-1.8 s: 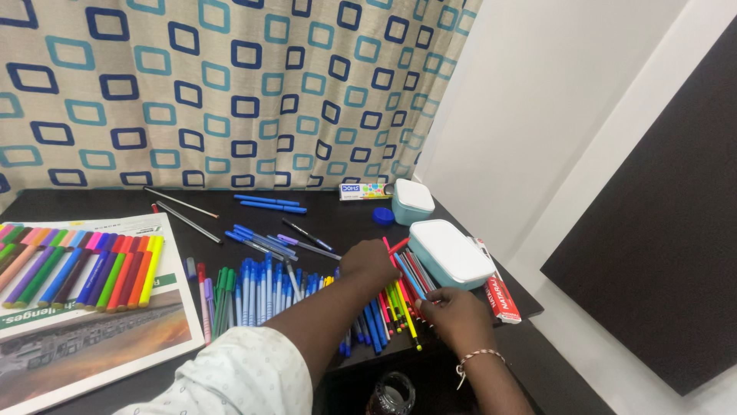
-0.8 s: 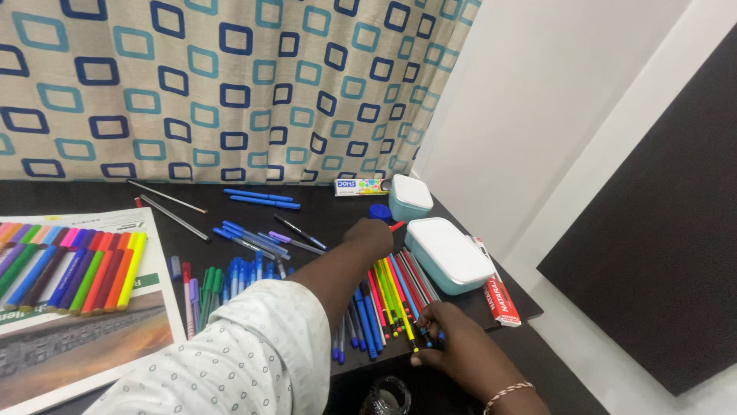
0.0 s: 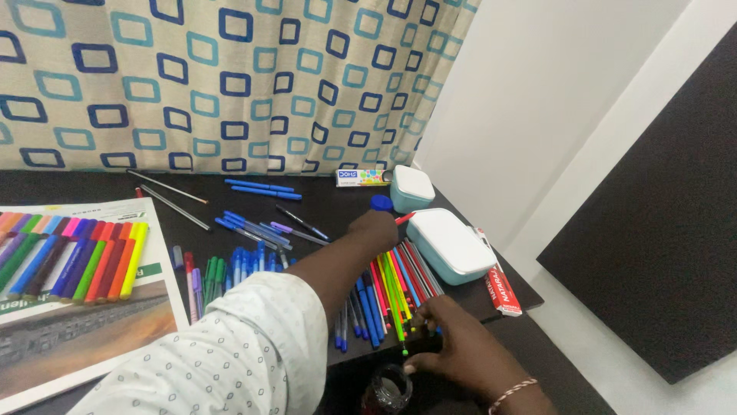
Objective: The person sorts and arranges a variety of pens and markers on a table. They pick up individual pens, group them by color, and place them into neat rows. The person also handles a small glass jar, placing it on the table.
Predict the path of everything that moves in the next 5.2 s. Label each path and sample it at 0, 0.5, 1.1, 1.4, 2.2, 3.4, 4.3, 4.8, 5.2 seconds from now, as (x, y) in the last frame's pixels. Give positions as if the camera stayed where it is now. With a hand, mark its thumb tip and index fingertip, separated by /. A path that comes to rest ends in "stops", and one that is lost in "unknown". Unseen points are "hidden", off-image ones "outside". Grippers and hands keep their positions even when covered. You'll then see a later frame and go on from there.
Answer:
red marker: (402, 220) (405, 225) (372, 199) (327, 246) (295, 246) (46, 212) (77, 205) (82, 205) (85, 203)
pink marker: hidden hidden hidden (300, 288) (291, 284) (31, 279) (51, 282) (13, 286) outside
bunch of neon pencils: (393, 288) (393, 287) (391, 279) (387, 267) (397, 252) stops
left hand: (389, 233)/(385, 232) (391, 244)/(388, 239) (356, 219)/(352, 216) (341, 260)/(336, 268) (321, 238)/(332, 254) (46, 223)/(38, 212) (73, 212)/(77, 221) (74, 213)/(81, 222) (77, 213)/(83, 222)
right hand: (410, 370)/(420, 322) (400, 357)/(408, 322) (397, 357)/(406, 316) (379, 299)/(384, 289) (299, 272)/(304, 281) (93, 316)/(75, 258) (104, 316)/(89, 277) (68, 333)/(74, 262) (24, 348)/(82, 279)

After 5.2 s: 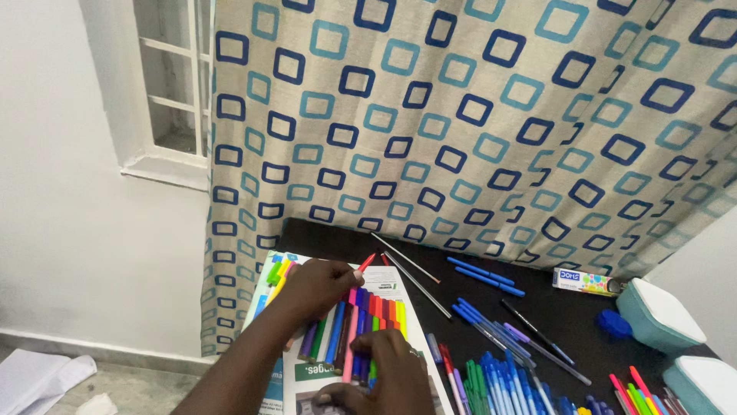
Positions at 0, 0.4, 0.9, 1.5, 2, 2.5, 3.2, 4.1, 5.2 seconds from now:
red marker: (363, 266) (363, 269) (363, 269) (371, 269) (369, 255) (373, 258) (357, 232) (310, 308) (298, 328)
left hand: (362, 277)/(353, 279) (360, 279)/(353, 281) (362, 278)/(353, 280) (364, 275)/(362, 277) (366, 263)/(361, 270) (368, 265)/(363, 267) (354, 241)/(349, 238) (310, 320)/(297, 320) (291, 302)/(283, 289)
right hand: (325, 400)/(358, 341) (322, 392)/(358, 339) (362, 382)/(358, 339) (356, 379)/(357, 341) (356, 378)/(363, 329) (358, 382)/(361, 331) (355, 377)/(359, 330) stops

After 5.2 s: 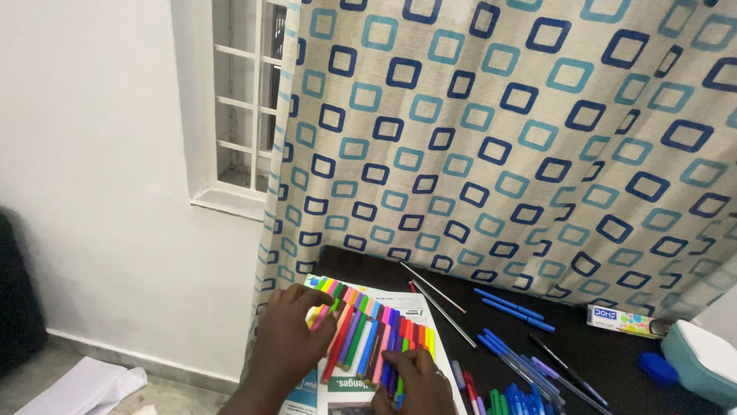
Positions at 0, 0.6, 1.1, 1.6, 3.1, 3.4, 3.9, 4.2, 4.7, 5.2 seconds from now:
red marker: (337, 344) (325, 369) (315, 372) (380, 327) (407, 273) stops
blue marker caps: (398, 402) (399, 401) (398, 406) outside stops
thin white striped pencil: (434, 287) (434, 287) (434, 287) (434, 287) (426, 273) (428, 275) (456, 302) (467, 315) stops
red and grey pencil: (444, 315) (444, 315) (444, 315) (444, 315) hidden hidden (465, 329) stops
left hand: (332, 319)/(326, 307) (326, 383)/(300, 319) (298, 393)/(284, 389) (384, 332)/(367, 335) (415, 284)/(404, 293) stops
right hand: (384, 393)/(388, 354) (382, 390)/(388, 356) (383, 396)/(389, 357) (449, 365)/(453, 342) (417, 288)/(442, 273) (421, 285)/(443, 279) (438, 300)/(462, 305) (461, 297)/(474, 308) (555, 347)/(561, 344) (545, 350)/(552, 345)

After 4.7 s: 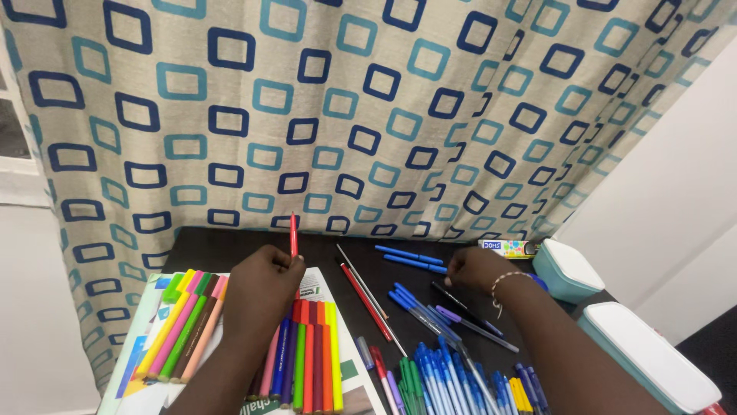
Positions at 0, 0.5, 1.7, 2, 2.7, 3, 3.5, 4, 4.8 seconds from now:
black pen: (465, 308) (460, 300) (480, 295) (476, 302) (480, 318) stops
purple-capped pen: (476, 329) (476, 329) (476, 329) (476, 329) (469, 319) (452, 294) (426, 321) (396, 365) (405, 393)
right hand: (449, 283)/(453, 278) (441, 289)/(447, 282) (498, 313)/(502, 299) (494, 315)/(495, 309) (468, 319)/(471, 313) (447, 292)/(446, 264) (418, 319)/(408, 274) (390, 374)/(382, 318) (398, 391)/(388, 350)

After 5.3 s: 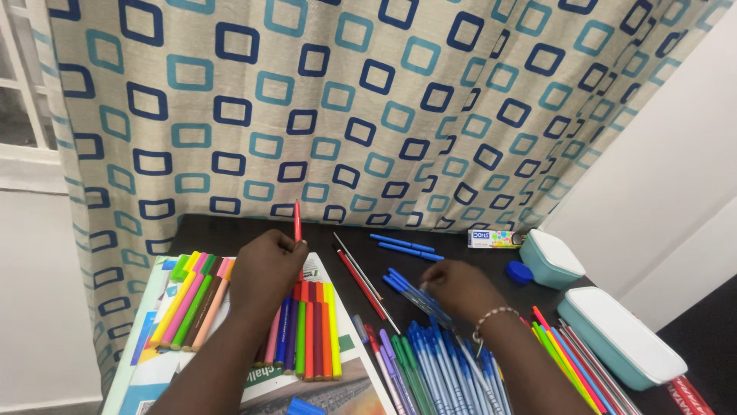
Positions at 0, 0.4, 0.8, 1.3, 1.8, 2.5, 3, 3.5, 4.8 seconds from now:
blue marker caps: (305, 408) (305, 408) (305, 408) (305, 408) (305, 408) (305, 408) (305, 408) (305, 375) (349, 297)
black pen: (450, 281) (446, 279) (414, 274) (419, 278) (418, 277) (415, 273) stops
pair of blue pens: (407, 248) (407, 248) (407, 248) (407, 248) (407, 248) (407, 248) (407, 248) (407, 248) (393, 241)
right hand: (426, 291)/(429, 283) (453, 291)/(454, 280) (417, 284)/(419, 271) (431, 297)/(432, 292) (426, 294)/(429, 291) (380, 284)/(386, 284) (350, 321)/(352, 321) (315, 397)/(329, 380) (410, 254)/(400, 237)

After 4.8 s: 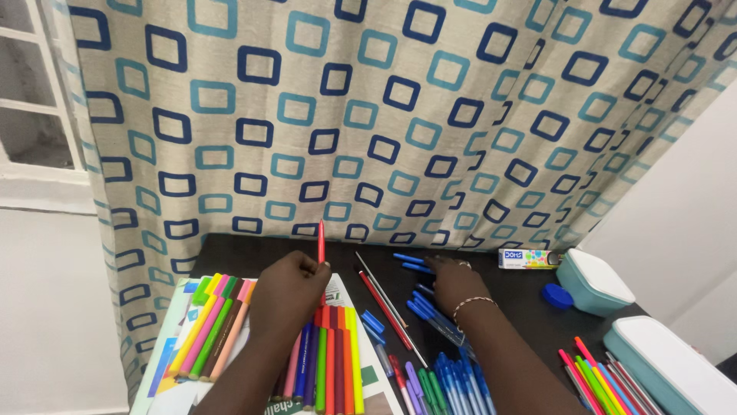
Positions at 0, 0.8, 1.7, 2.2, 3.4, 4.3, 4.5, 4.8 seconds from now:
red marker: (321, 251) (323, 253) (361, 250) (434, 284) (383, 321) (277, 328) (278, 370) (328, 360)
pair of blue pens: (419, 264) (434, 279) (444, 291) stops
left hand: (327, 266)/(316, 276) (328, 268)/(315, 275) (359, 275)/(351, 272) (367, 289)/(358, 289) (255, 220)/(261, 229) (266, 274)/(264, 270) (277, 281)/(275, 276) (323, 313)/(325, 301)
right hand: (437, 277)/(427, 258) (436, 289)/(446, 284) (407, 255)/(412, 257) (425, 248)/(425, 265) (361, 301)/(373, 271) (269, 390)/(281, 338) (280, 391)/(283, 357) (324, 382)/(326, 349)

